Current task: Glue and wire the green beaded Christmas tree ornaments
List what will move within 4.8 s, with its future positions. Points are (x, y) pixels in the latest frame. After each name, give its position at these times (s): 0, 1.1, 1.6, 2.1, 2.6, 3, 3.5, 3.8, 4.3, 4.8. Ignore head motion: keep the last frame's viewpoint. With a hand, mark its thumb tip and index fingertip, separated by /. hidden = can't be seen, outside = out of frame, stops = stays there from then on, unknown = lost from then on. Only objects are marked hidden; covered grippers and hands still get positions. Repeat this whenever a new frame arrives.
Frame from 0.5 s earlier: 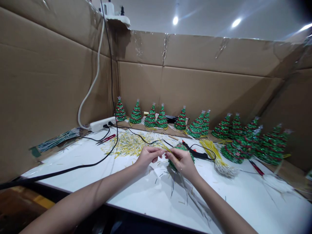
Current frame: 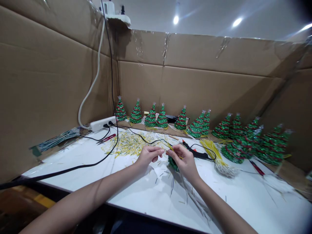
green beaded Christmas tree with yellow and white wires: (176, 155) (180, 154) (181, 154) (183, 152) stops
left hand: (165, 151)/(164, 156) (167, 151)/(164, 159) (168, 151)/(165, 158) (174, 169)/(176, 160) (168, 165)/(178, 162) (171, 166)/(180, 164) (168, 152)/(169, 157) (167, 151)/(168, 153) (166, 150)/(165, 155) (168, 151)/(167, 158)
right hand: (169, 152)/(171, 152) (168, 152)/(169, 159) (168, 152)/(169, 159) (168, 152)/(171, 159) (169, 153)/(169, 159) (169, 153)/(169, 159) (171, 151)/(170, 155) stops

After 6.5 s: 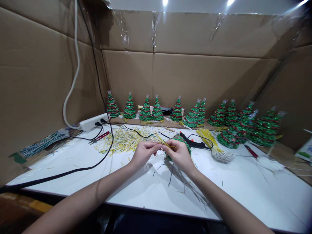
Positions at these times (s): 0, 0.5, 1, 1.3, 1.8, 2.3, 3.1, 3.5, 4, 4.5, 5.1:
left hand: (163, 144)/(159, 155) (163, 145)/(158, 156) (161, 144)/(156, 156) (161, 144)/(156, 156) (162, 145)/(156, 157) (164, 145)/(157, 158) (163, 143)/(156, 155) (161, 143)/(157, 153) (167, 140)/(169, 142) (166, 141)/(168, 146) (166, 143)/(168, 146)
right hand: (162, 145)/(162, 149) (162, 145)/(164, 150) (162, 146)/(163, 150) (163, 147)/(163, 150) (163, 147)/(163, 151) (162, 148)/(164, 153) (162, 146)/(161, 151) (167, 143)/(166, 150) (176, 145)/(174, 148) (179, 148)/(178, 153) (181, 153)/(180, 159)

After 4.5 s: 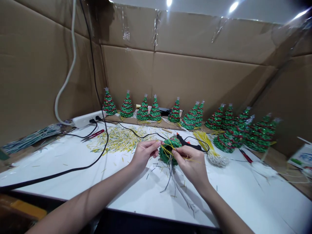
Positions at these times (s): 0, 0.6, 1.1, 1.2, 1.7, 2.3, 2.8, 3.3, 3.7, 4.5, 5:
left hand: (162, 143)/(163, 147) (162, 144)/(164, 147) (163, 145)/(165, 148) (162, 145)/(165, 147) (162, 143)/(164, 145) (163, 144)/(165, 147) (175, 156)/(176, 167) (175, 155)/(175, 167) (175, 157)/(175, 167) (175, 157)/(175, 161) (173, 156)/(175, 160)
right hand: (175, 151)/(173, 155) (177, 156)/(176, 162) (176, 158)/(173, 162) (176, 158)/(173, 161) (173, 152)/(173, 155) (177, 148)/(175, 148) (176, 149)/(176, 152) (177, 149)/(176, 151) (178, 149)/(177, 151) (249, 140)/(248, 140) (190, 165)/(184, 156)

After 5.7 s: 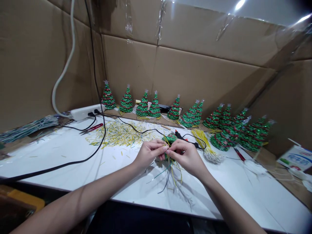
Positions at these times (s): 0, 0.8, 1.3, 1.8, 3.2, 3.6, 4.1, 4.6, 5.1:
left hand: (169, 148)/(167, 157) (171, 148)/(165, 160) (168, 145)/(169, 150) (169, 147)/(168, 153) (166, 142)/(166, 144) (165, 142)/(164, 143) (166, 142)/(165, 142) (168, 144)/(169, 145) (168, 144)/(169, 146)
right hand: (167, 150)/(167, 155) (170, 149)/(168, 148) (177, 157)/(173, 149) (168, 143)/(164, 142) (169, 151)/(168, 150) (171, 167)/(167, 170) (172, 150)/(171, 154) (169, 149)/(169, 154) (168, 150)/(168, 153)

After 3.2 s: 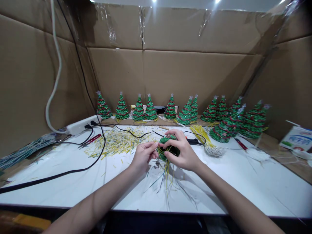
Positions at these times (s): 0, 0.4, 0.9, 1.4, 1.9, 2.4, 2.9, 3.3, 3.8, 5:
left hand: (162, 144)/(162, 146) (161, 144)/(161, 145) (161, 144)/(162, 144) (163, 146)/(166, 146) (163, 145)/(166, 148) (163, 145)/(165, 146) (162, 146)/(165, 147) (165, 148)/(165, 155) (166, 149)/(168, 156) (161, 145)/(163, 147)
right hand: (166, 152)/(164, 151) (170, 169)/(165, 172) (168, 151)/(168, 155) (166, 150)/(166, 155) (165, 151)/(165, 155) (166, 151)/(165, 155) (165, 153)/(164, 156) (165, 146)/(163, 145) (166, 147)/(165, 149) (165, 153)/(167, 158)

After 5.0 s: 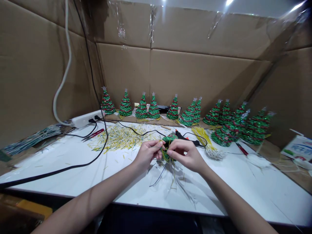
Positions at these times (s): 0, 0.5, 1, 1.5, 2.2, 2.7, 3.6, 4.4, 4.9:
left hand: (165, 143)/(166, 145) (164, 142)/(165, 146) (165, 143)/(166, 145) (165, 143)/(165, 146) (165, 143)/(166, 148) (164, 143)/(163, 146) (166, 144)/(166, 149) (166, 144)/(165, 151) (167, 146)/(165, 155)
right hand: (169, 151)/(170, 156) (171, 153)/(175, 159) (169, 156)/(173, 162) (166, 155)/(170, 163) (165, 154)/(168, 165) (171, 155)/(169, 159) (163, 152)/(165, 157) (162, 153)/(168, 158) (166, 146)/(166, 147)

